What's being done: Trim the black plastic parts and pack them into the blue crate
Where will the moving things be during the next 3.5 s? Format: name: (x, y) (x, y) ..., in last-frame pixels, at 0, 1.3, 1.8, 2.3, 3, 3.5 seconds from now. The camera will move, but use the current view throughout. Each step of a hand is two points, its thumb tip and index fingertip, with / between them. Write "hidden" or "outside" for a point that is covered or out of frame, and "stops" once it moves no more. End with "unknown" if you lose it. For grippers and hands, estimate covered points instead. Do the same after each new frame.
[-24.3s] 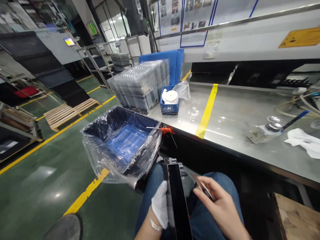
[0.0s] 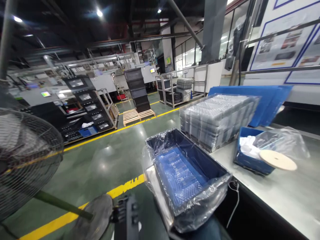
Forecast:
black plastic part: (126, 219) (142, 200) (171, 225) outside outside outside
left hand: (130, 191)/(136, 191) (137, 199)/(142, 190) (168, 185)/(177, 188) unknown

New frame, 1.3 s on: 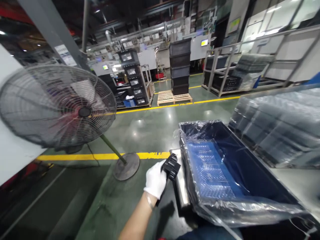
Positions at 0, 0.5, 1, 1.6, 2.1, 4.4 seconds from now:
black plastic part: (169, 172) (200, 207) outside outside outside outside
left hand: (165, 169)/(170, 164) (204, 173)/(214, 181) unknown

